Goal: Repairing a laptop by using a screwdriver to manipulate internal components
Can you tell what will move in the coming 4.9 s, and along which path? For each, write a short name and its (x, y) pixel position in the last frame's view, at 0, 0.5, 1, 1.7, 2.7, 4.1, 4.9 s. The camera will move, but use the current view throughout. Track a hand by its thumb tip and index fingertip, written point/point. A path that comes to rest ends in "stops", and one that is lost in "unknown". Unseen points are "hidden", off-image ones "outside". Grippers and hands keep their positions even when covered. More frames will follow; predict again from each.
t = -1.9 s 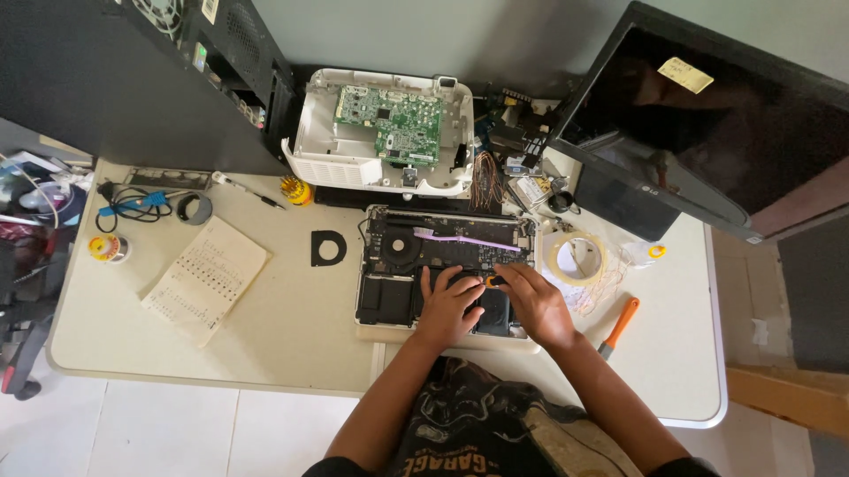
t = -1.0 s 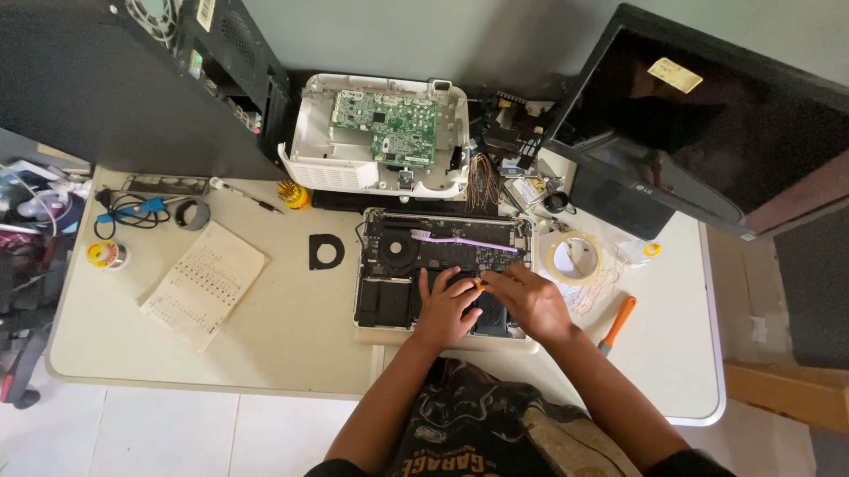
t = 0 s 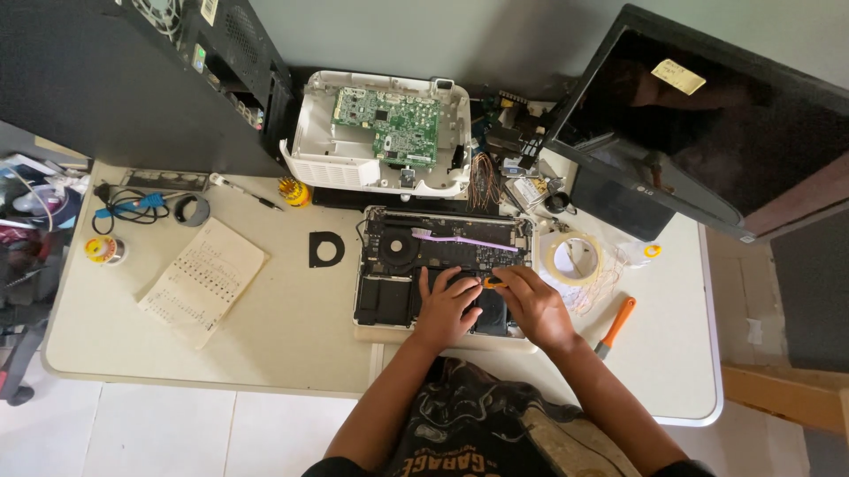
orange and black screwdriver: (494, 282) (507, 280) (513, 281) (516, 281) (513, 286) (519, 276) (504, 280)
left hand: (479, 310)/(482, 288) (482, 309)/(474, 274) (486, 290)/(480, 273) (471, 281)/(472, 267) (466, 277)/(471, 273) (482, 314)/(474, 284) (481, 318)/(472, 277)
right hand: (497, 287)/(495, 271) (511, 283)/(513, 268) (519, 285)/(519, 269) (526, 289)/(532, 271) (521, 290)/(528, 272) (524, 280)/(531, 263) (508, 284)/(511, 268)

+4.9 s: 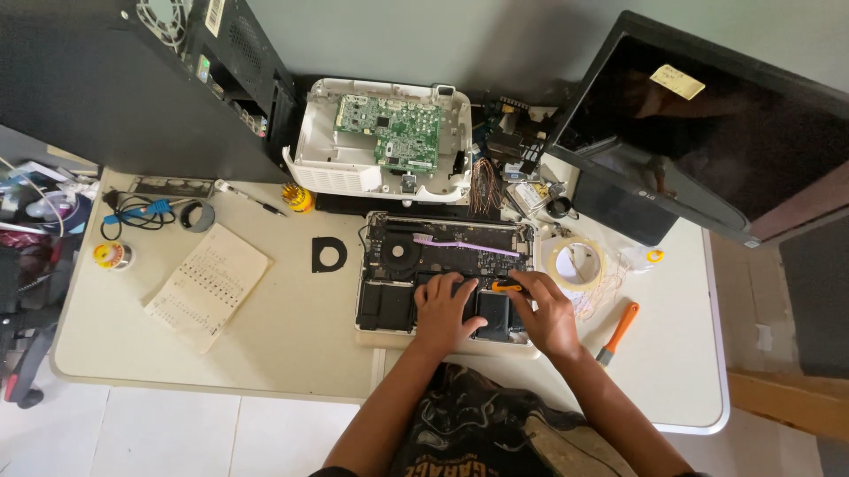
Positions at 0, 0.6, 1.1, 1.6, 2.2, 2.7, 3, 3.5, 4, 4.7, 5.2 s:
orange and black screwdriver: (505, 286) (503, 286) (498, 288) (494, 287) (492, 288) (487, 287) (487, 285) (491, 287) (497, 286) (496, 285) (486, 289)
right hand: (510, 290)/(513, 274) (508, 290)/(510, 274) (500, 295)/(501, 281) (499, 294)/(495, 280) (496, 294)/(493, 280) (491, 290)/(481, 281) (489, 292)/(486, 281) (491, 295)/(490, 279) (494, 294)/(497, 274) (494, 294)/(497, 273) (482, 297)/(482, 280)

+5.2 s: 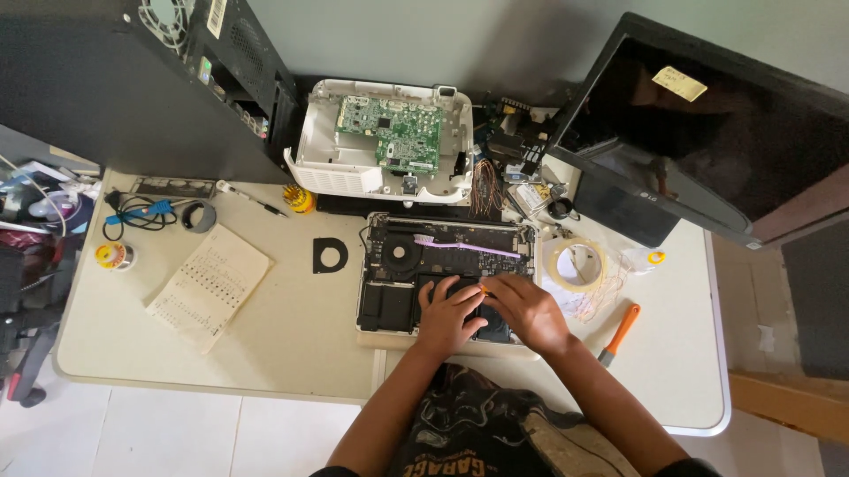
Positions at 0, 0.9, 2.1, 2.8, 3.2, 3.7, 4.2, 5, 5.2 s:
right hand: (482, 298)/(481, 282) (490, 295)/(483, 284) (498, 295)/(496, 282) (485, 306)/(482, 292) (479, 308)/(470, 298) (487, 300)/(479, 285) (490, 299)/(490, 281) (504, 298)/(507, 279) (504, 296)/(507, 277)

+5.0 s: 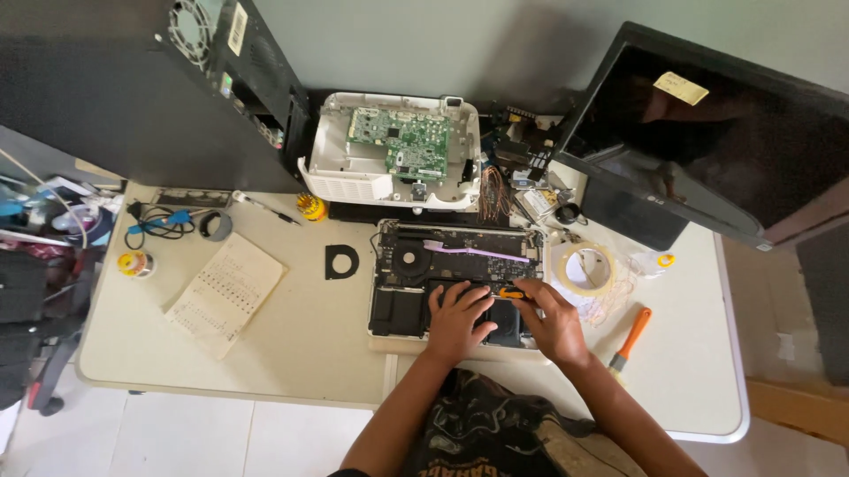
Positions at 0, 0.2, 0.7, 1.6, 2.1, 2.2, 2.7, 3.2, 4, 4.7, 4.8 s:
left hand: (496, 324)/(492, 300) (493, 323)/(491, 299) (491, 326)/(483, 296) (494, 311)/(483, 289) (490, 299)/(486, 295) (489, 299)/(486, 298) (487, 302)/(485, 301) (487, 301)/(487, 301) (487, 312)/(485, 285) stops
right hand: (514, 300)/(517, 282) (515, 298)/(517, 279) (525, 291)/(531, 272) (527, 287)/(534, 270) (524, 294)/(530, 275) (524, 295)/(531, 276) (520, 297)/(524, 278) (505, 303)/(507, 285) (514, 293)/(517, 274) (510, 290)/(513, 271) (508, 290)/(512, 271)

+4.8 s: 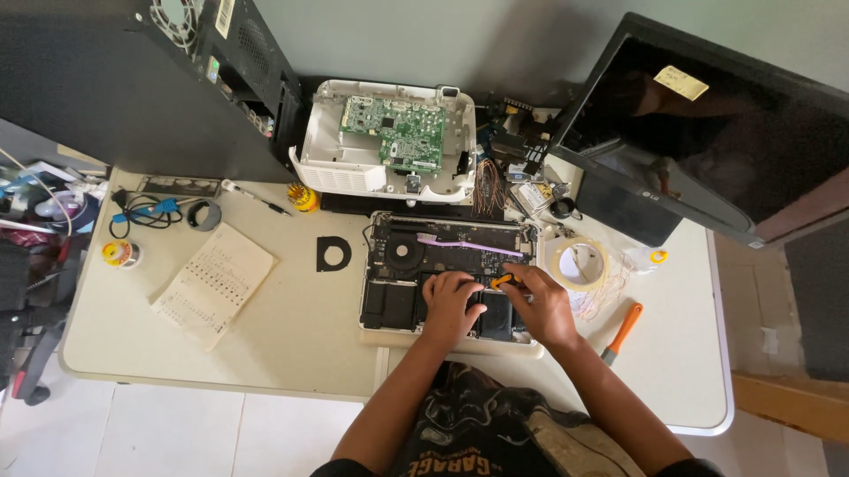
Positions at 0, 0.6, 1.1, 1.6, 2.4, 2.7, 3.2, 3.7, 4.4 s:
left hand: (484, 309)/(481, 289) (484, 308)/(480, 287) (484, 308)/(480, 287) (483, 297)/(480, 287) stops
right hand: (502, 285)/(506, 265) (498, 287)/(501, 267) (497, 289)/(497, 271) (497, 290)/(499, 271) (498, 290)/(499, 275) (497, 290)/(498, 275) (495, 291)/(493, 278) (492, 288)/(490, 274) (490, 290)/(505, 276)

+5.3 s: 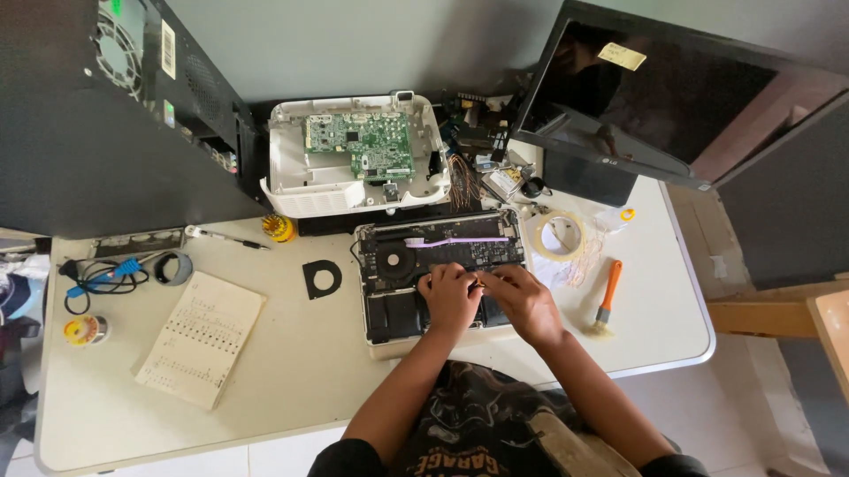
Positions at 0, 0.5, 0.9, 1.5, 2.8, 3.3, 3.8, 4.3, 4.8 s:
orange and black screwdriver: (484, 280) (497, 273) (492, 271) (498, 269) (501, 266) (501, 263) (509, 258) (504, 262) (501, 264)
right hand: (487, 290)/(482, 278) (500, 279)/(497, 258) (493, 277)/(489, 257) (501, 274)/(498, 253) (506, 270)/(504, 250) (507, 268)/(504, 247) (517, 260)/(518, 237) (507, 266)/(506, 245) (503, 267)/(500, 247)

